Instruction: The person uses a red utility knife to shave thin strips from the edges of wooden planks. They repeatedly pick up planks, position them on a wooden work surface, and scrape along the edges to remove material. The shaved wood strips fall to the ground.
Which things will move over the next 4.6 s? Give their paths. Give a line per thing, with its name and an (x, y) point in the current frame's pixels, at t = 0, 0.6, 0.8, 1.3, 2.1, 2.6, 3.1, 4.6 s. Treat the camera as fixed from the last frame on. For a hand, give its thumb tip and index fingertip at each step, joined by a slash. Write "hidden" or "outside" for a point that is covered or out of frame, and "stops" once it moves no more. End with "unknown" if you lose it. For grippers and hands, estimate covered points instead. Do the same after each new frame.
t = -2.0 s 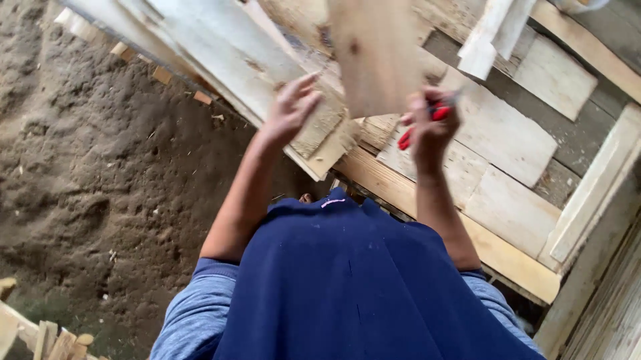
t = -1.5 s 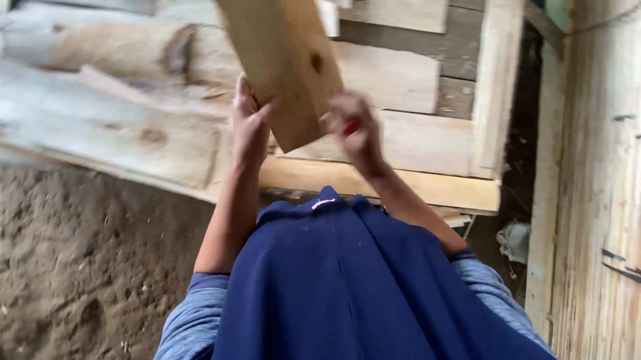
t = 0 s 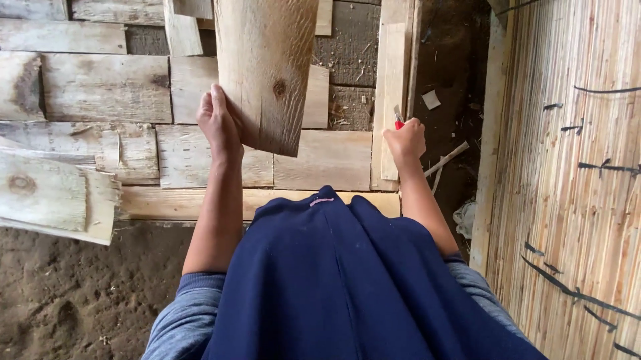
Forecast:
red utility knife: (399, 122) (305, 159) (302, 159) (406, 146) (413, 146) (417, 152) (424, 145) (408, 137)
wide wooden plank with dark knot and orange streak: (266, 65) (264, 80) (276, 77) (420, 86) (432, 93) (429, 94) (427, 93) (422, 94)
narrow thin wood strip: (392, 98) (327, 186) (255, 166) (238, 154) stops
left hand: (215, 85)/(226, 101) (200, 92)/(208, 116) (206, 92)/(214, 115) (307, 80)/(304, 60) (320, 122)/(335, 95) (335, 121)/(345, 99) (339, 123)/(352, 100) (353, 123)/(371, 88)
right hand: (390, 136)/(406, 127) (297, 165)/(297, 164) (296, 171)/(290, 157) (405, 120)/(409, 123) (418, 119)/(421, 121) (415, 120)/(419, 130) (419, 128)/(429, 125) (398, 120)/(403, 125)

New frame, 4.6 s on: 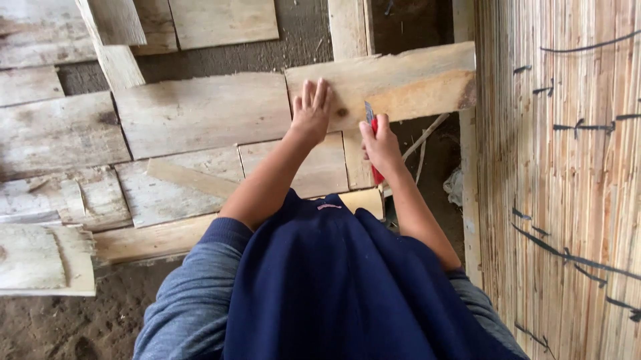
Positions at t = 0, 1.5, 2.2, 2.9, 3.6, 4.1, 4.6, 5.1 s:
red utility knife: (374, 138) (347, 106) (352, 142) (348, 153) (343, 82) (349, 108) (354, 143) (347, 148)
left hand: (318, 128)/(329, 90) (333, 122)/(330, 92) (336, 125)/(332, 90) (337, 126)/(333, 89) (333, 120)/(332, 91) (332, 123)/(331, 92) (337, 124)/(333, 90) (340, 127)/(333, 89)
right hand: (360, 123)/(367, 126) (331, 86)/(341, 84) (338, 120)/(348, 118) (341, 147)/(351, 147) (333, 84)/(343, 84) (332, 84)/(344, 82) (339, 120)/(347, 119) (344, 143)/(349, 145)

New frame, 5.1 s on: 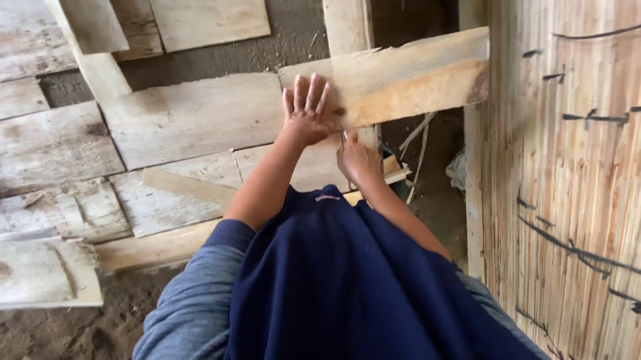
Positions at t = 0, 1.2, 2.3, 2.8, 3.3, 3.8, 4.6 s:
red utility knife: (347, 150) (344, 97) (354, 148) (346, 145) (344, 97) (349, 103) (351, 143)
right hand: (342, 146)/(349, 147) (329, 80)/(337, 75) (346, 126)/(347, 121) (343, 147)/(349, 141) (332, 81)/(341, 77) (328, 76)/(341, 74) (338, 119)/(343, 112)

